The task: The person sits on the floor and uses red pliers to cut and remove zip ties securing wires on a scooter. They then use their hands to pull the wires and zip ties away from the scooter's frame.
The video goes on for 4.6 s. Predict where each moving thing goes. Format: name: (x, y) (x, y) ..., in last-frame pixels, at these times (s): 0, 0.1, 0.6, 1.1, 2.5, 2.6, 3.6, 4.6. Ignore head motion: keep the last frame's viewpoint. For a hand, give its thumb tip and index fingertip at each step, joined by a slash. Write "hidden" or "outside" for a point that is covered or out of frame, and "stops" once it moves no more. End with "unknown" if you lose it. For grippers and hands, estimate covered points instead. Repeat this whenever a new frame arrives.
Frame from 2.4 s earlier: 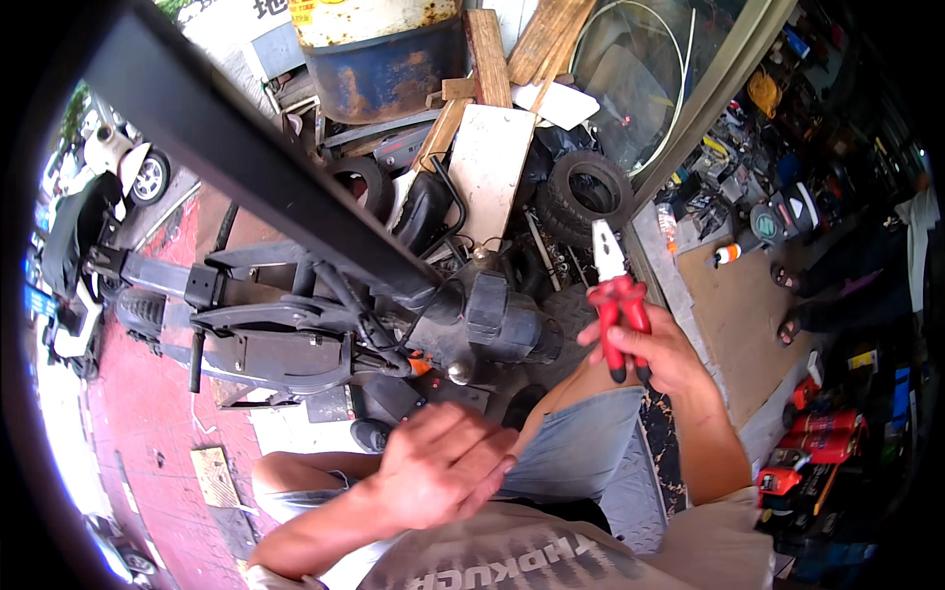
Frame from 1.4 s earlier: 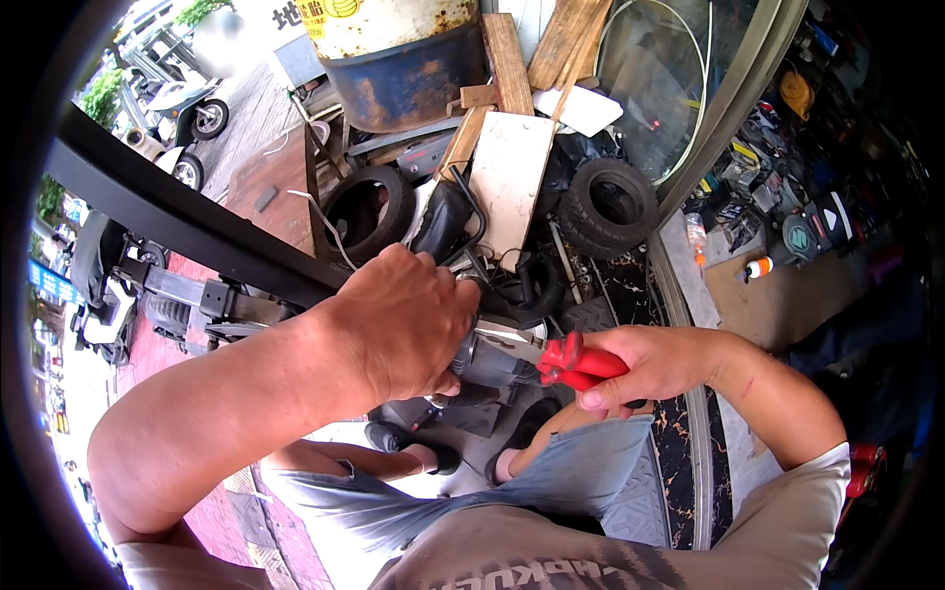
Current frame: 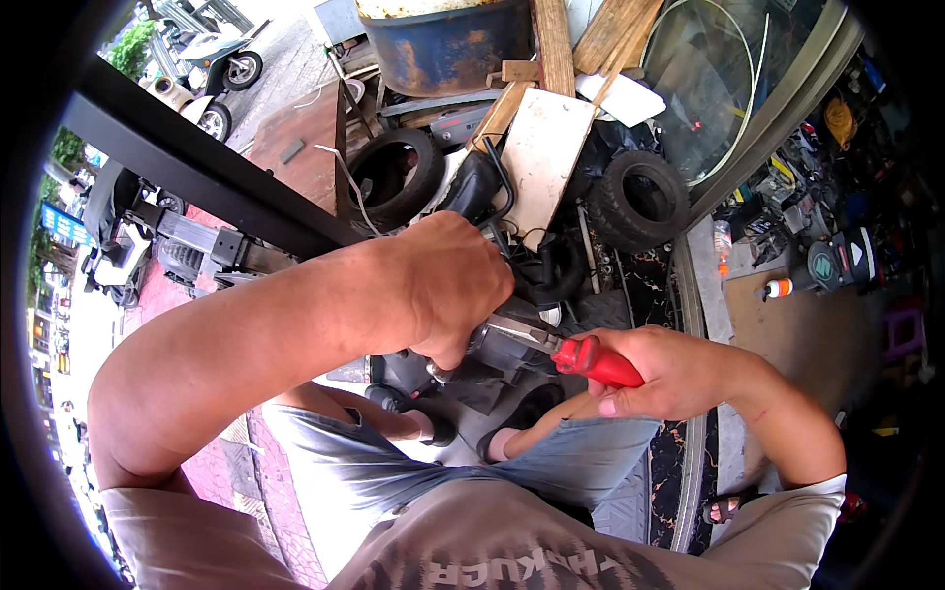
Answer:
left hand: (436, 348)/(457, 297) (439, 347)/(458, 298) (441, 345)/(460, 294) (452, 346)/(459, 275) (443, 348)/(454, 279) (442, 348)/(454, 279) (446, 343)/(456, 282) (441, 338)/(448, 275)
right hand: (601, 415)/(572, 365) (597, 413)/(568, 355) (592, 422)/(571, 361) (595, 435)/(589, 398) (594, 429)/(584, 387) (594, 429)/(584, 388) (600, 422)/(583, 381) (589, 421)/(550, 398)

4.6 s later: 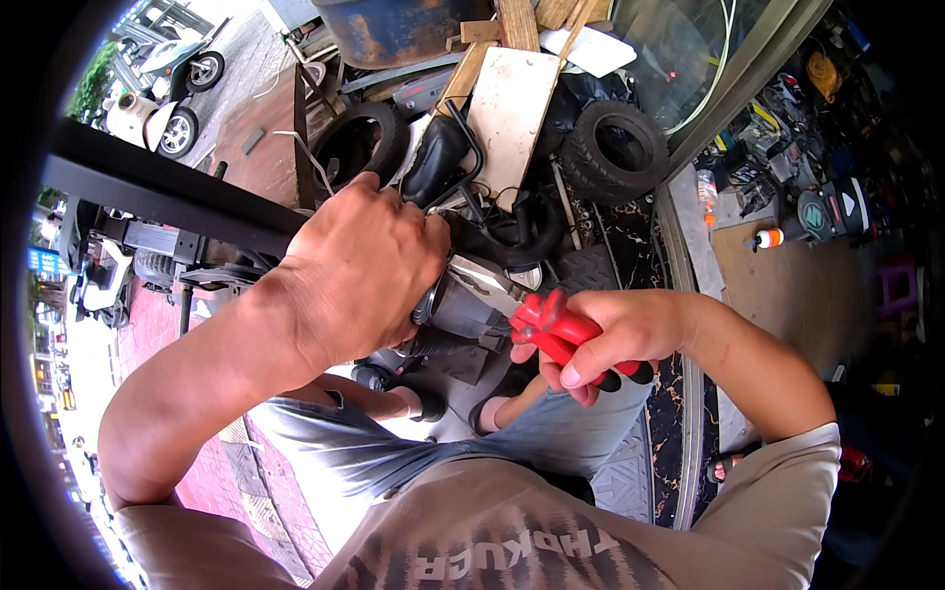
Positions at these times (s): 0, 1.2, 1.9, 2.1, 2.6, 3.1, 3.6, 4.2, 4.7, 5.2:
red-handled pliers: (543, 323) (549, 319) (531, 324) (537, 334) (527, 325) (533, 319) (546, 320) (558, 322) (555, 305) (535, 350)
left hand: (401, 309)/(400, 241) (399, 326)/(401, 261) (402, 305)/(401, 256) (400, 320)/(405, 257) (398, 311)/(404, 244) (403, 307)/(408, 242) (405, 296)/(419, 244) (406, 302)/(418, 250) (411, 296)/(416, 241) (408, 278)/(406, 235)
right hand: (566, 388)/(526, 364) (580, 385)/(559, 378) (558, 389)/(549, 364) (571, 386)/(557, 363) (545, 384)/(532, 325) (549, 369)/(548, 295) (578, 369)/(581, 327) (597, 374)/(600, 328) (585, 332)/(573, 267) (549, 401)/(555, 399)

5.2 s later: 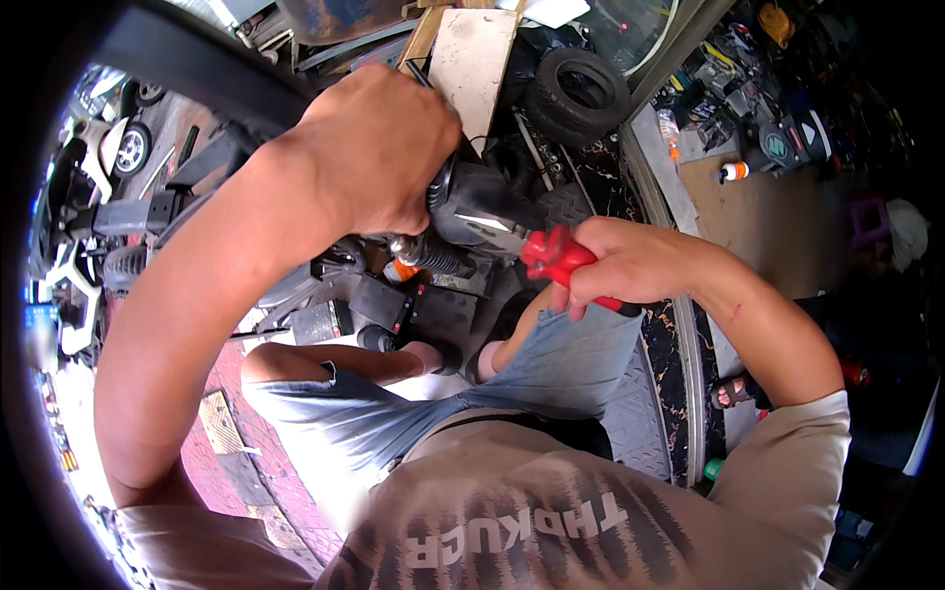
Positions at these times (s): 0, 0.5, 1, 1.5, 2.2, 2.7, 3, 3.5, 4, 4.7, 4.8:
red-handled pliers: (545, 254) (533, 242) (539, 231) (539, 225) (532, 225) (520, 220) (519, 215) (506, 204) (507, 206) (505, 192) (505, 190)
left hand: (406, 195)/(400, 151) (403, 216)/(399, 154) (442, 240)/(423, 154) (446, 232)/(459, 157) (441, 231)/(461, 157) (438, 227)/(458, 159) (437, 227)/(453, 163) (443, 208)/(458, 138) (446, 200)/(455, 153) (457, 200)/(447, 143) (455, 195)/(445, 141)
right hand: (570, 301)/(572, 305) (543, 278)/(563, 291) (531, 249)/(568, 279) (556, 271)/(557, 276) (545, 266)/(543, 269) (541, 269)/(543, 262) (547, 263)/(552, 247) (537, 259)/(539, 227) (546, 245)/(561, 237) (546, 246)/(545, 200) (545, 242)/(541, 194)

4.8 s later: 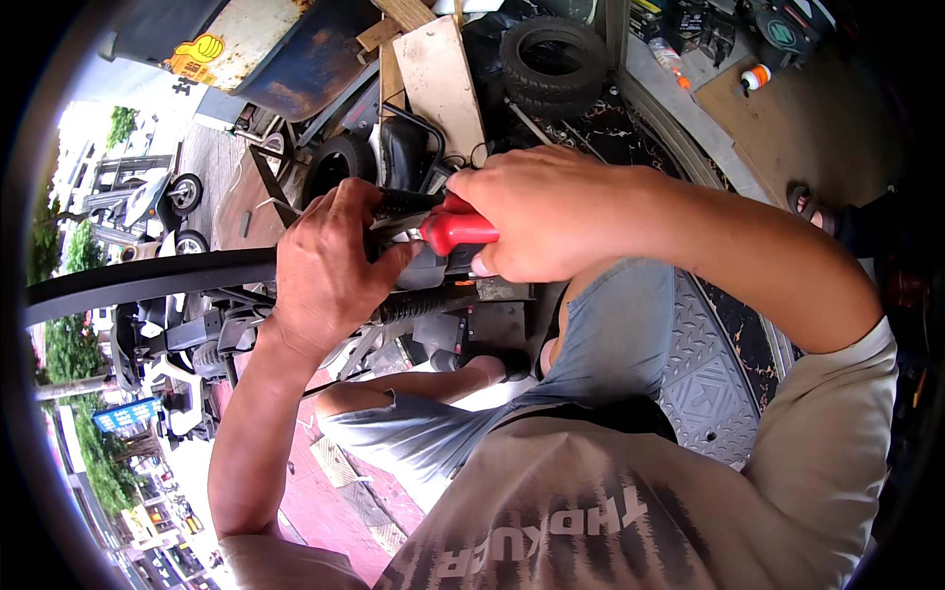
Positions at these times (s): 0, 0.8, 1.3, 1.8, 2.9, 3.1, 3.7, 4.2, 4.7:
red-handled pliers: (442, 227) (450, 212) (548, 171) hidden hidden hidden hidden hidden hidden
left hand: (403, 248)/(371, 209) (419, 237)/(385, 206) (463, 336)/(421, 277) (515, 371)/(503, 372) (528, 365)/(519, 356) stops
right hand: (494, 263)/(487, 210) (512, 226)/(500, 181) (579, 215)/(571, 165) (693, 299)/(700, 300) (618, 164)/(624, 172) stops

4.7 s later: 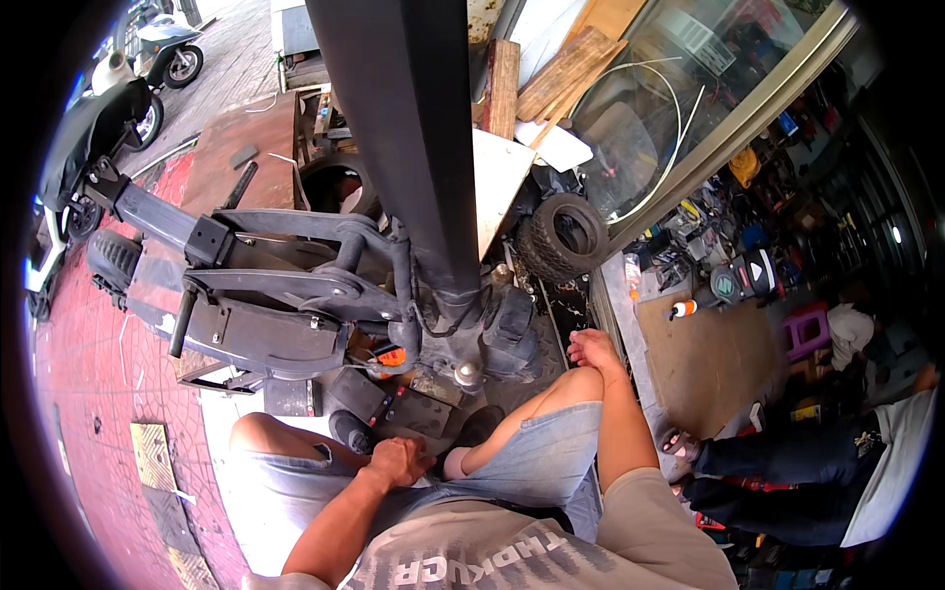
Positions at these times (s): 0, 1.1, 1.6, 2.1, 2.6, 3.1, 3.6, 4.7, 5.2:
red-handled pliers: hidden hidden hidden hidden hidden hidden hidden (747, 389) (606, 369)
left hand: (433, 462)/(419, 453) (430, 472)/(418, 462) (433, 465)/(419, 456) (440, 462)/(432, 456) (429, 465)/(423, 448) outside/(309, 4) outside/(304, 16) (343, 11)/(325, 29) (458, 20)/(395, 44)
right hand: (570, 332)/(569, 340) (569, 332)/(567, 341) (571, 332)/(569, 339) (528, 322)/(537, 298) (574, 404)/(576, 404) (540, 465)/(540, 470) (540, 490)/(543, 498) (743, 407)/(754, 368) (601, 410)/(581, 357)

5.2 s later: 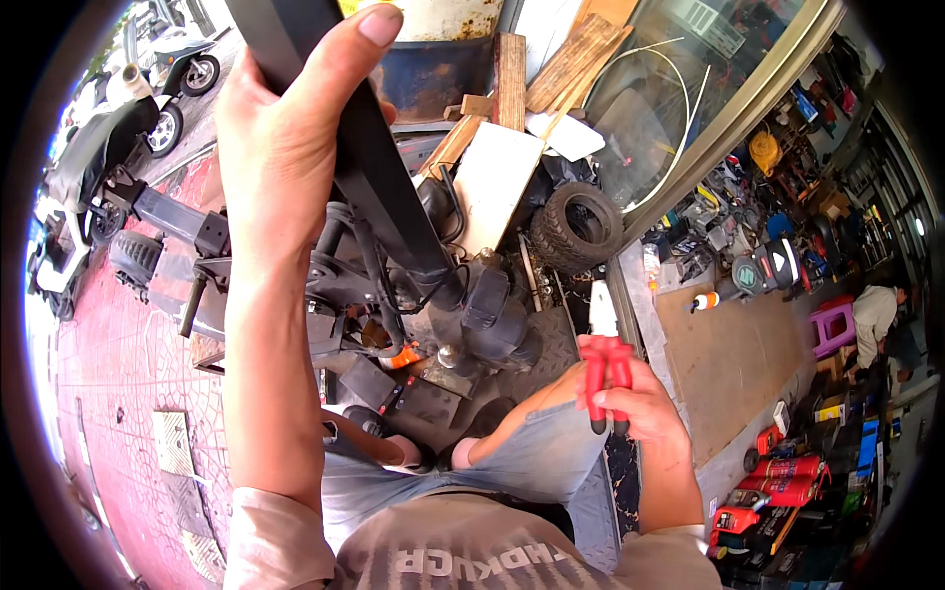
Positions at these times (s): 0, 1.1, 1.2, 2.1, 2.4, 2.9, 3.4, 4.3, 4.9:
red-handled pliers: (605, 357) (560, 331) (557, 330) (557, 338) (553, 337) (554, 340) (545, 344) (557, 333) (549, 338)
left hand: (374, 18)/(345, 48) (470, 342)/(485, 284) (453, 335)/(465, 266) (460, 341)/(453, 280) (457, 322)/(460, 264) (442, 320)/(458, 272) (443, 319)/(460, 273) (448, 318)/(458, 282) (444, 328)/(463, 276)
right hand: (597, 400)/(581, 345) (574, 376)/(545, 306) (573, 373)/(542, 301) (569, 377)/(551, 305) (560, 387)/(578, 355) (583, 385)/(585, 366) (582, 392)/(585, 369) (575, 380)/(589, 368) (582, 390)/(573, 370)

